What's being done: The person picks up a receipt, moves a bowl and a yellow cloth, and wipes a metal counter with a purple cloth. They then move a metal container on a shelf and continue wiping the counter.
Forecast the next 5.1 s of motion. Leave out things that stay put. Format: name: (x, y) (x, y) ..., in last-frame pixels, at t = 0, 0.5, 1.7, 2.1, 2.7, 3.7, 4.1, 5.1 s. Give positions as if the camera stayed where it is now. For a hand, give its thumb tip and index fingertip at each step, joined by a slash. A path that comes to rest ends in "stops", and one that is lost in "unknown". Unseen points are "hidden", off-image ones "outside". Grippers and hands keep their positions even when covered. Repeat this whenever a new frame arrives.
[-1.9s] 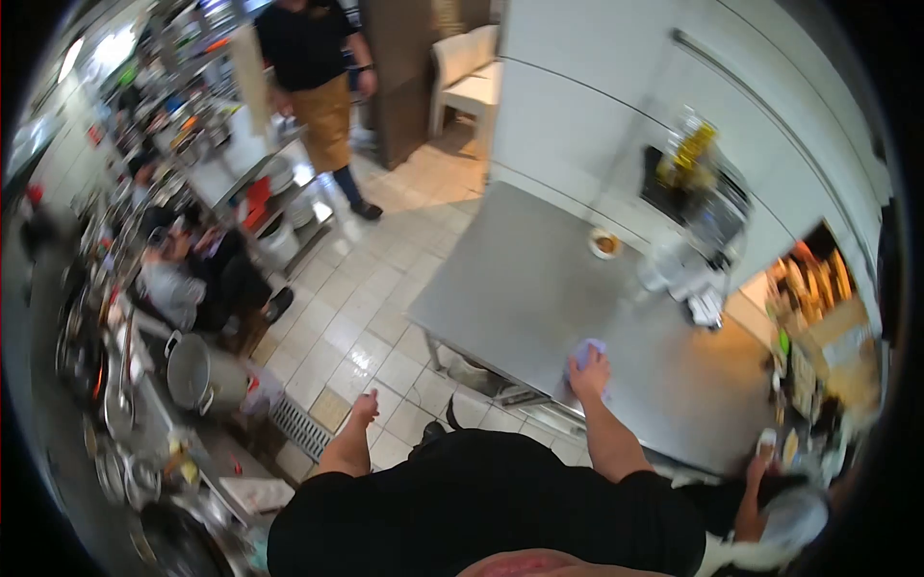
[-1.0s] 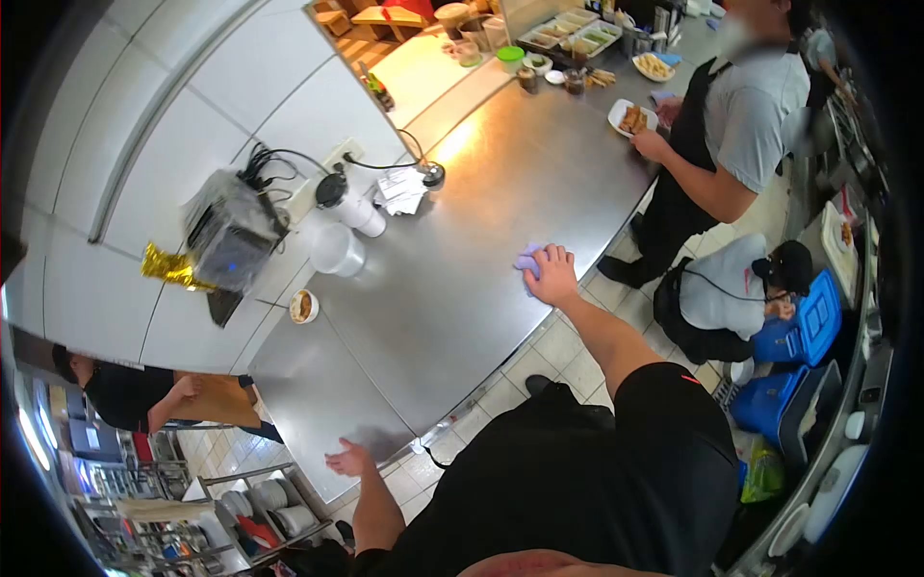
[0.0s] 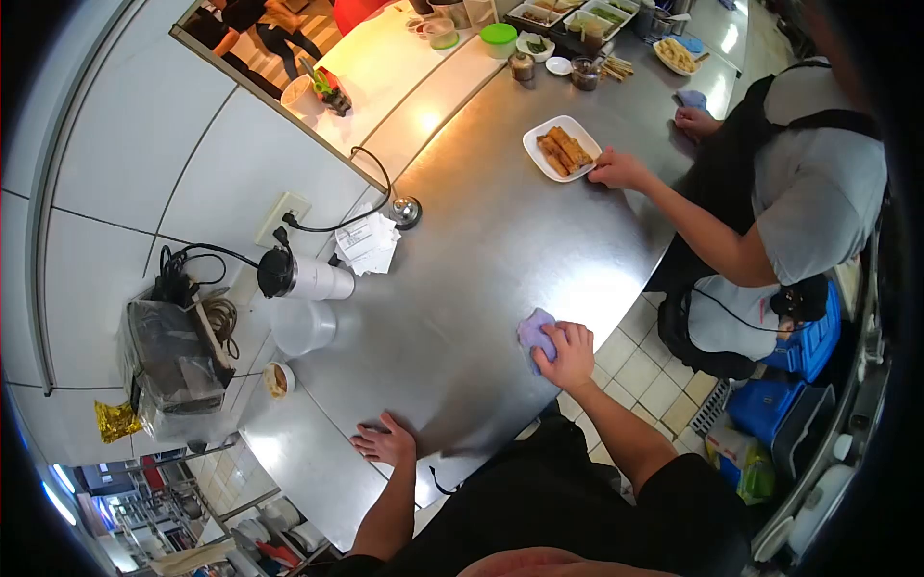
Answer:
right hand: (539, 349)/(547, 329) (540, 348)/(547, 328) (544, 349)/(551, 330) (543, 348)/(551, 330) (544, 348)/(551, 330) (544, 348)/(551, 331) (543, 347)/(551, 330) (521, 344)/(528, 323)

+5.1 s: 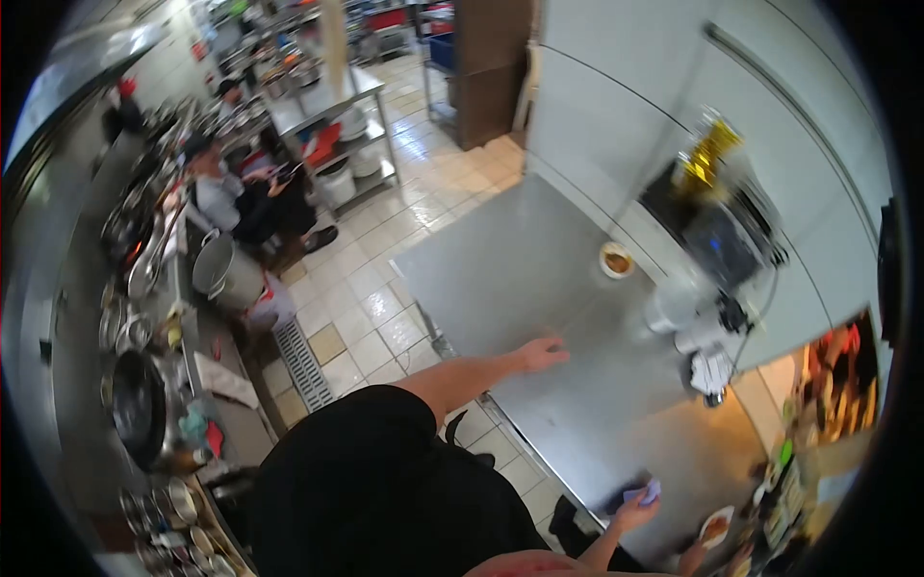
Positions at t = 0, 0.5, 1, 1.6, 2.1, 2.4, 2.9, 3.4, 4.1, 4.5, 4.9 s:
purple cloth: (645, 495) (630, 454) (644, 448) (641, 443) (640, 445) (641, 438) (618, 426) (618, 427) (624, 430) stops
left hand: (564, 357)/(559, 340) (347, 240)/(332, 229) (613, 379)/(647, 337) (502, 351)/(499, 321) (483, 364)/(498, 329) (447, 311)/(462, 281) (440, 274)/(426, 261) stops
right hand: (645, 488)/(655, 491) (624, 454)/(639, 450) (655, 445)/(672, 441) (628, 451)/(649, 448) (630, 450)/(650, 449) (626, 438)/(649, 445) (604, 427)/(625, 436) stops

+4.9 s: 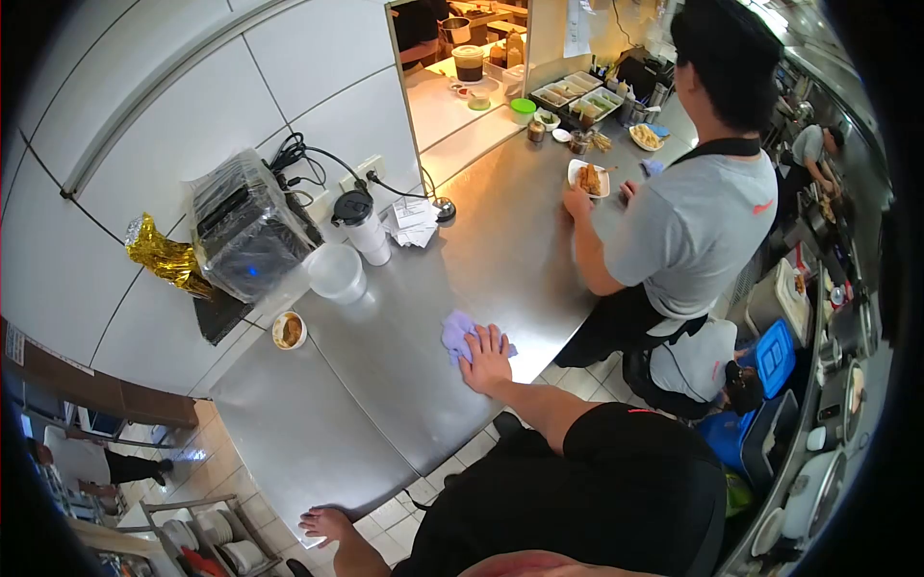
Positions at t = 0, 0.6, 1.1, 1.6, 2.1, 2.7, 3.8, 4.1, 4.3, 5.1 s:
purple cloth: (465, 336) (506, 305) (501, 303) (501, 303) (502, 302) (502, 302) (502, 302) (501, 302) (498, 303) (492, 328)
left hand: (311, 509)/(302, 516) (360, 408)/(337, 412) stops
right hand: (463, 362)/(470, 337) (508, 315)/(512, 305) (506, 315)/(509, 303) (506, 316)/(509, 303) (506, 314)/(510, 303) (503, 314)/(508, 303) (504, 314)/(509, 303) (505, 314)/(508, 302) (504, 314)/(507, 302) (492, 341)/(495, 328)

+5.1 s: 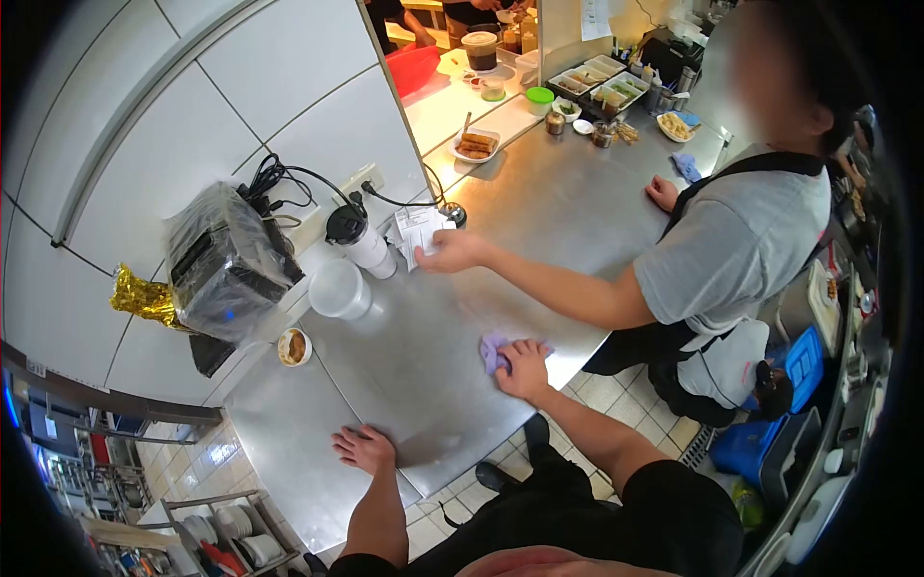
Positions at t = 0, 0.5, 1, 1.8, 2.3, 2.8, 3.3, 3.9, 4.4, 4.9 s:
purple cloth: (500, 352) (502, 375) (511, 369) stops
right hand: (499, 366)/(503, 352) (512, 373)/(512, 348) (520, 369)/(519, 346) (516, 370)/(519, 346) stops

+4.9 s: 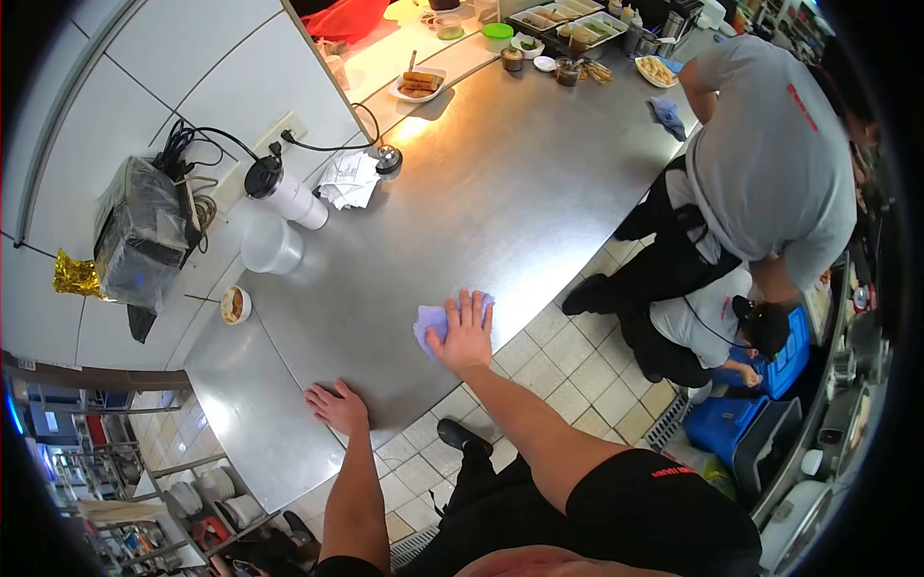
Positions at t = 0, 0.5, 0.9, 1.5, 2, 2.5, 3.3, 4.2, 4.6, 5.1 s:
purple cloth: (437, 326) (438, 326) (438, 325) (438, 324) (436, 325) (436, 332) (440, 318) (568, 189) (595, 207) (595, 215)
right hand: (435, 330)/(453, 299) (433, 332)/(451, 299) (434, 331)/(451, 299) (435, 329)/(447, 302) (438, 328)/(443, 305) (447, 329)/(456, 301) (422, 339)/(439, 302) (566, 188)/(576, 168) (586, 200)/(610, 186) (582, 201)/(615, 185)

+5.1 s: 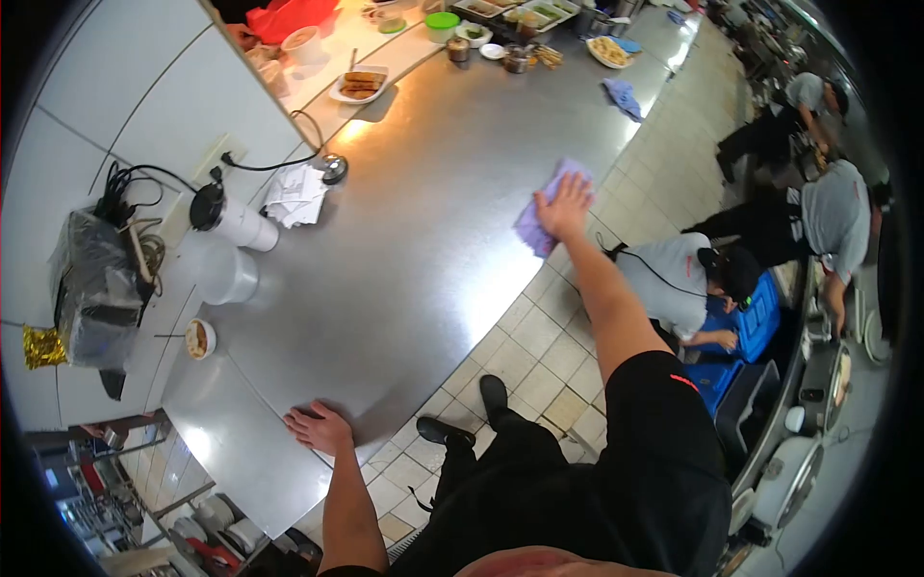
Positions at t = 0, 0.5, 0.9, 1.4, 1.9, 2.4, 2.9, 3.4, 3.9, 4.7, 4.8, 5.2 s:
purple cloth: (553, 208) (559, 202) (522, 254) (444, 355) (443, 289) (433, 213) (435, 212) (388, 321) (383, 303) (368, 266) (367, 267) (325, 324)
left hand: (313, 403)/(289, 411) (313, 403)/(290, 412) (313, 403)/(289, 411) (314, 404)/(290, 412) (314, 403)/(289, 411) (314, 403)/(289, 410) (313, 403)/(289, 410) (317, 371)/(290, 374) (390, 277)/(361, 263) (378, 242)/(350, 225) (379, 241)/(348, 224) (330, 301)/(299, 288)
right hand: (538, 194)/(572, 175) (558, 178)/(599, 179) (533, 233)/(573, 231) (433, 351)/(461, 322) (429, 285)/(443, 247) (421, 214)/(426, 178) (419, 213)/(425, 179) (428, 258)/(434, 229) unknown

